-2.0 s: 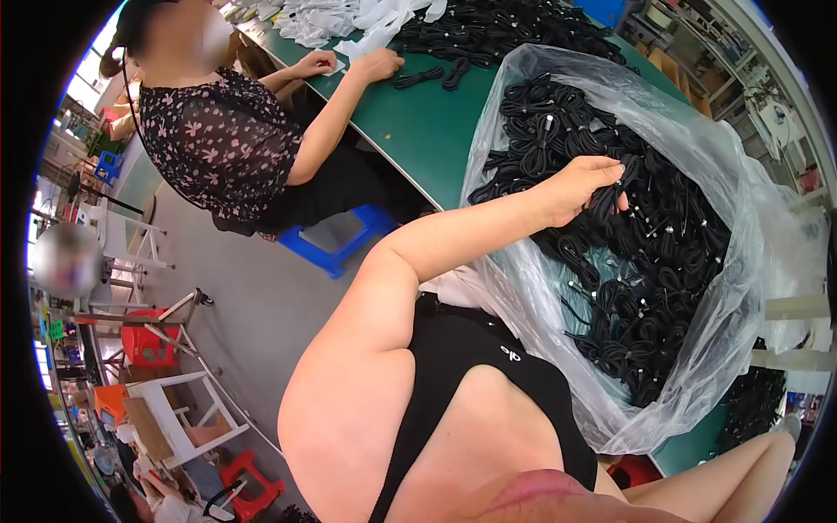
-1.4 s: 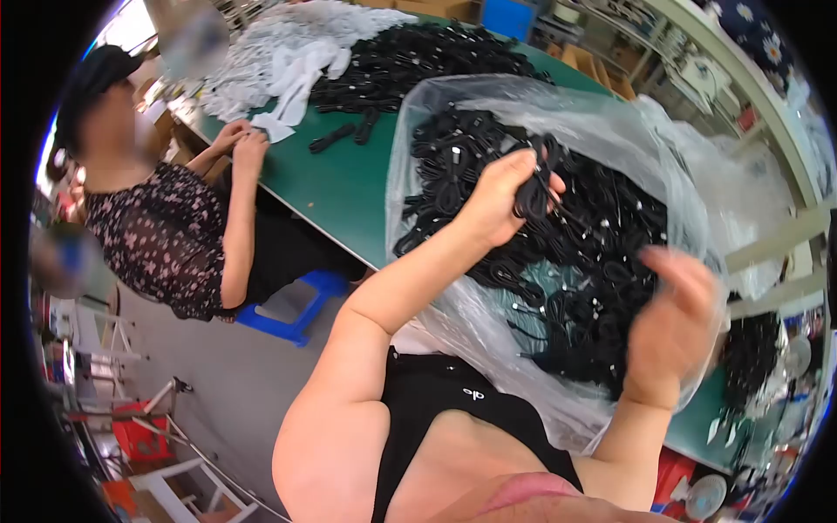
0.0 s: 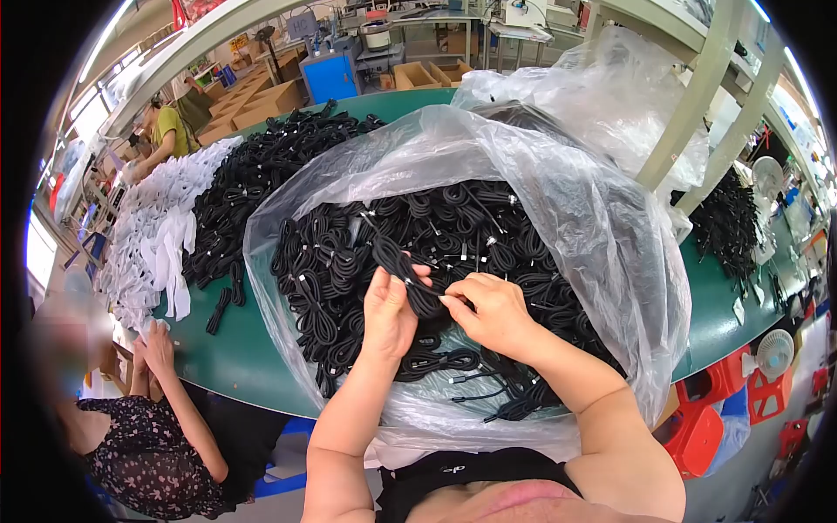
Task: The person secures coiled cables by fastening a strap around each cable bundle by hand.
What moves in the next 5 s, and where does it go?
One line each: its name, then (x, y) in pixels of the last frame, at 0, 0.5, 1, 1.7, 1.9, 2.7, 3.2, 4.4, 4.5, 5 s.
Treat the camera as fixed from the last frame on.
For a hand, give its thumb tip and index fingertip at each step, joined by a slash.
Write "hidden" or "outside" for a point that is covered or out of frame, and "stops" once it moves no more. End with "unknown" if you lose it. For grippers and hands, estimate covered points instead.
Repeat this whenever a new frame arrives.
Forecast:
coiled black cable: (407, 277) (421, 285) (423, 301) (394, 274) (401, 271) (430, 283) (458, 320) (456, 283) (410, 256) hidden
left hand: (397, 281)/(406, 255) (411, 284)/(423, 266) (406, 277)/(441, 292) (389, 272)/(399, 255) (404, 273)/(401, 254) (439, 295)/(448, 283) (447, 322)/(476, 313) (438, 305)/(443, 299) (399, 287)/(412, 282) (407, 289)/(407, 262)
right hand: (448, 303)/(456, 299) (449, 305)/(453, 299) (462, 289)/(441, 255) (447, 297)/(451, 282) (453, 293)/(454, 286) (447, 305)/(443, 297) (461, 274)/(448, 256) (528, 240)/(504, 223) (522, 241)/(504, 223) (486, 244)/(483, 236)

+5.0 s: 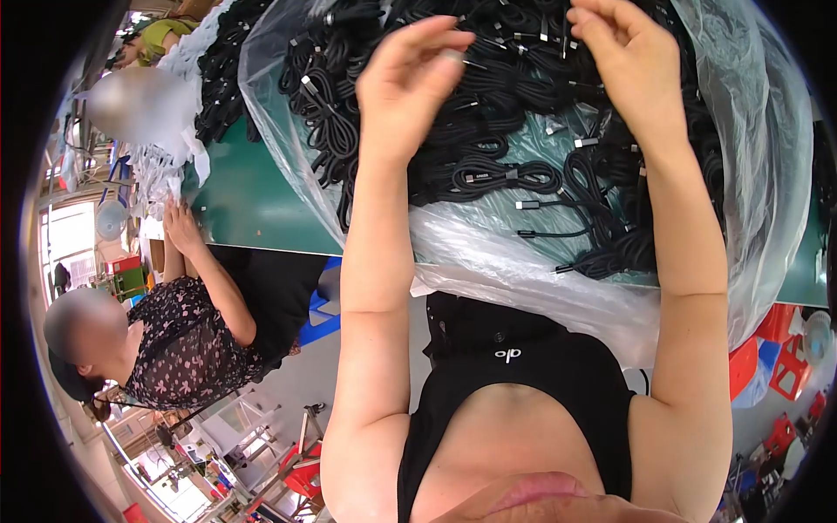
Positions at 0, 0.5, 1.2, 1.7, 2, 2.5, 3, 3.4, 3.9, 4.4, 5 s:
coiled black cable: (586, 183) (586, 183) (586, 183) (598, 167) (513, 82) (454, 166) (459, 195) (499, 255) (481, 209) (530, 120) (481, 82)
coiled black cable: (506, 177) (506, 177) (477, 197) (430, 230) hidden hidden hidden hidden hidden hidden hidden
left hand: (451, 64)/(450, 25) (436, 55)/(425, 26) unknown
right hand: (584, 14)/(578, 4) (554, 2)/(547, 10) unknown

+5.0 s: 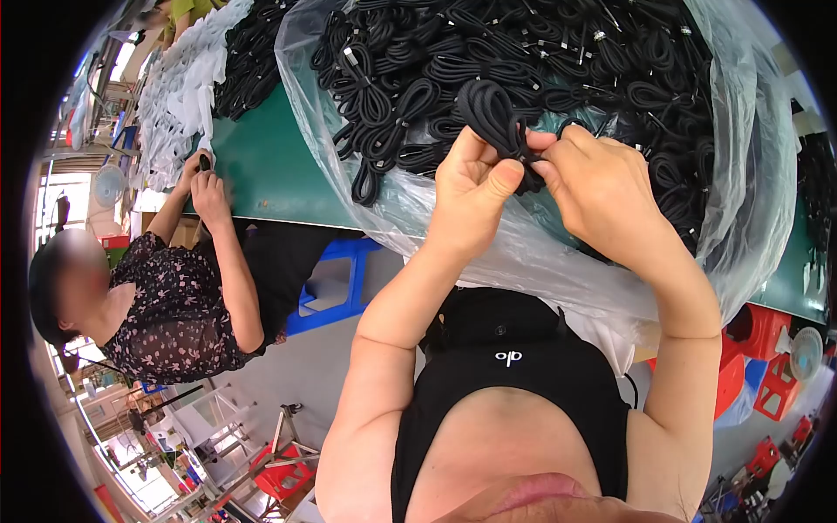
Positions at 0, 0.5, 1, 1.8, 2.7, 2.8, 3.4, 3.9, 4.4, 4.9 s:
coiled black cable: (505, 133) (500, 134) (510, 158) (541, 199) (538, 168) (504, 133) hidden hidden hidden hidden
coiled black cable: hidden hidden hidden hidden hidden hidden hidden hidden (645, 119) (523, 276)
left hand: (511, 157)/(517, 125) (533, 153)/(542, 132) (581, 198)/(592, 169) (590, 201)/(621, 203) (568, 193)/(568, 176) (540, 163)/(551, 146) (511, 129)/(506, 102) (546, 168)/(555, 156) (565, 216)/(568, 184) (503, 277)/(523, 216)
right hand: (542, 170)/(562, 171) (555, 177)/(576, 179) (615, 223)/(626, 224) (632, 167)/(624, 134) (648, 148)/(630, 126) (641, 158)/(636, 149) (602, 237)/(614, 228) (631, 146)/(619, 123) (648, 158)/(654, 124) (572, 292)/(576, 274)

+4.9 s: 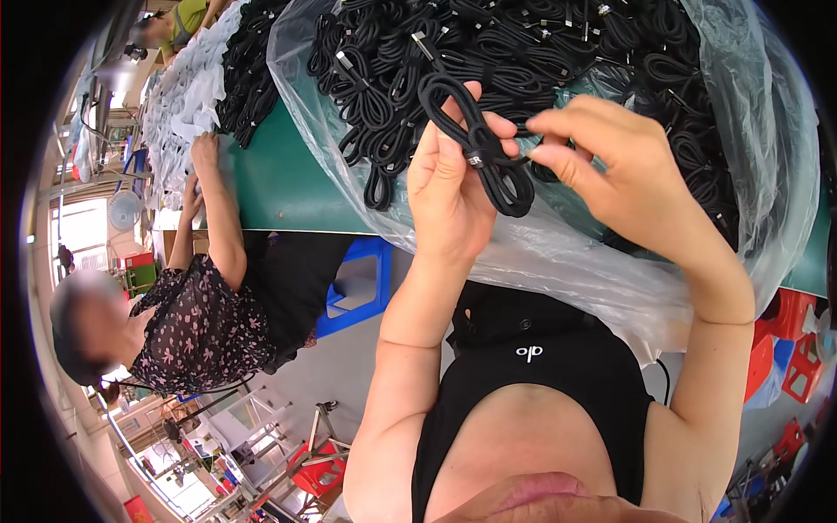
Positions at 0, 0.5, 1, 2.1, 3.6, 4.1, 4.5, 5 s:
coiled black cable: (477, 144) (428, 84) (410, 62) (488, 79) (465, 47) (473, 62) (474, 44) (469, 23)
coiled black cable: (642, 175) (642, 175) (642, 175) (642, 175) (642, 175) (642, 175) (642, 175) (620, 134)
left hand: (444, 138)/(469, 90) (398, 81)/(414, 44) (384, 63)/(399, 31) (487, 85)/(485, 49) (438, 45)/(486, 52) (449, 55)/(509, 73) (428, 46)/(473, 49) (446, 71)/(433, 46)
right hand: (546, 157)/(545, 135) (485, 120)/(499, 115) (450, 92)/(459, 82) (488, 41)/(481, 23) (513, 27)/(512, 5) (500, 15)/outside outside (588, 68)/(604, 85)

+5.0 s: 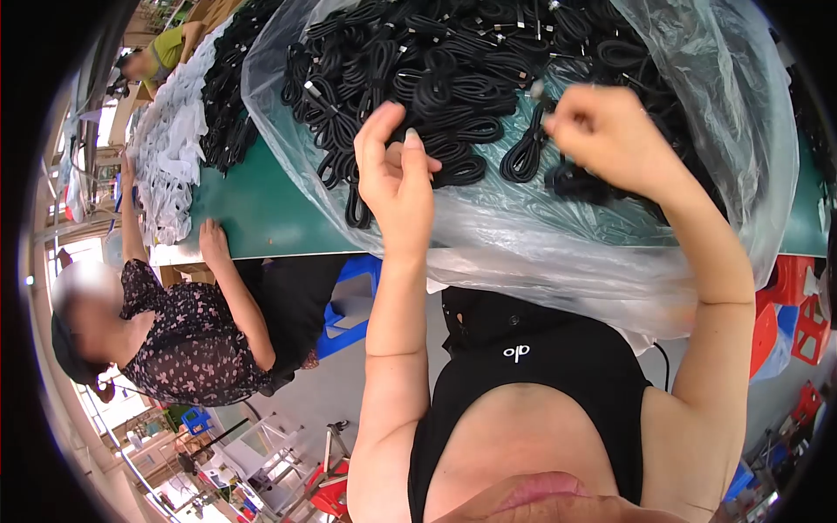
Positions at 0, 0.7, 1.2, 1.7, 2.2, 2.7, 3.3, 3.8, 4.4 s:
coiled black cable: (585, 180) (331, 270) (277, 289) (325, 331) (370, 379) (350, 147) (382, 91) (417, 92) (458, 99)
left hand: (417, 140)/(403, 114) (339, 194)/(380, 120) (314, 235)/(322, 190) (331, 294)/(345, 248) (384, 322)/(377, 249) (365, 169)/(377, 113) (374, 129)/(402, 92) (397, 120)/(436, 91) (444, 126)/(477, 103)
right hand: (550, 125)/(567, 138) (493, 276)/(459, 290) (455, 312)/(401, 280) (423, 309)/(434, 294) (424, 302)/(447, 288) (414, 184)/(430, 175) (424, 143)/(439, 139) (460, 172)/(478, 163) (476, 160)/(485, 150)

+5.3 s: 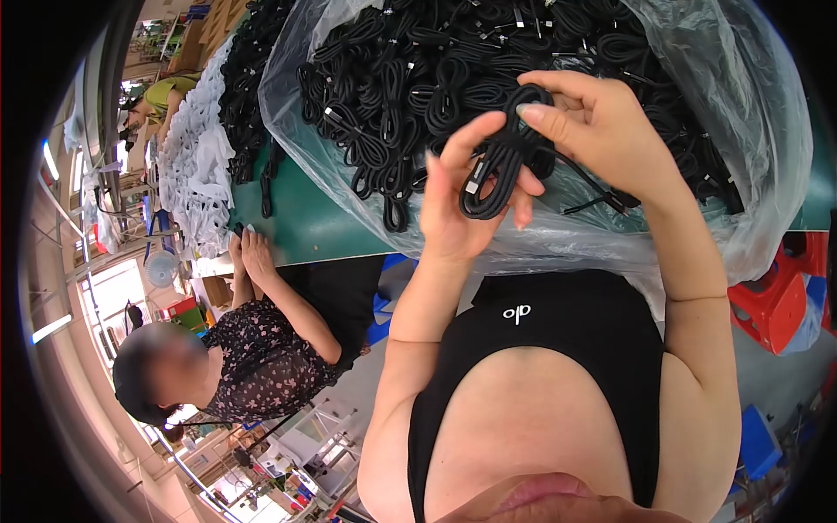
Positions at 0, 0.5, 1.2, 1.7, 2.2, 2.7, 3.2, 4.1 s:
coiled black cable: (506, 152) (459, 144) (483, 146) (492, 153) (546, 176) (395, 135) hidden hidden
left hand: (446, 157)/(500, 116) (471, 149)/(454, 130) (462, 158)/(484, 125) (454, 157)/(493, 126) (537, 217)/(535, 173) (381, 182)/(380, 139) (377, 112)/(357, 91) (408, 177)/(402, 162)
right hand: (530, 112)/(520, 88) (530, 163)/(529, 146) (513, 184)/(529, 180) (533, 140)/(538, 122) (568, 138)/(561, 132) (614, 116)/(616, 96) (598, 196)/(581, 163) unknown

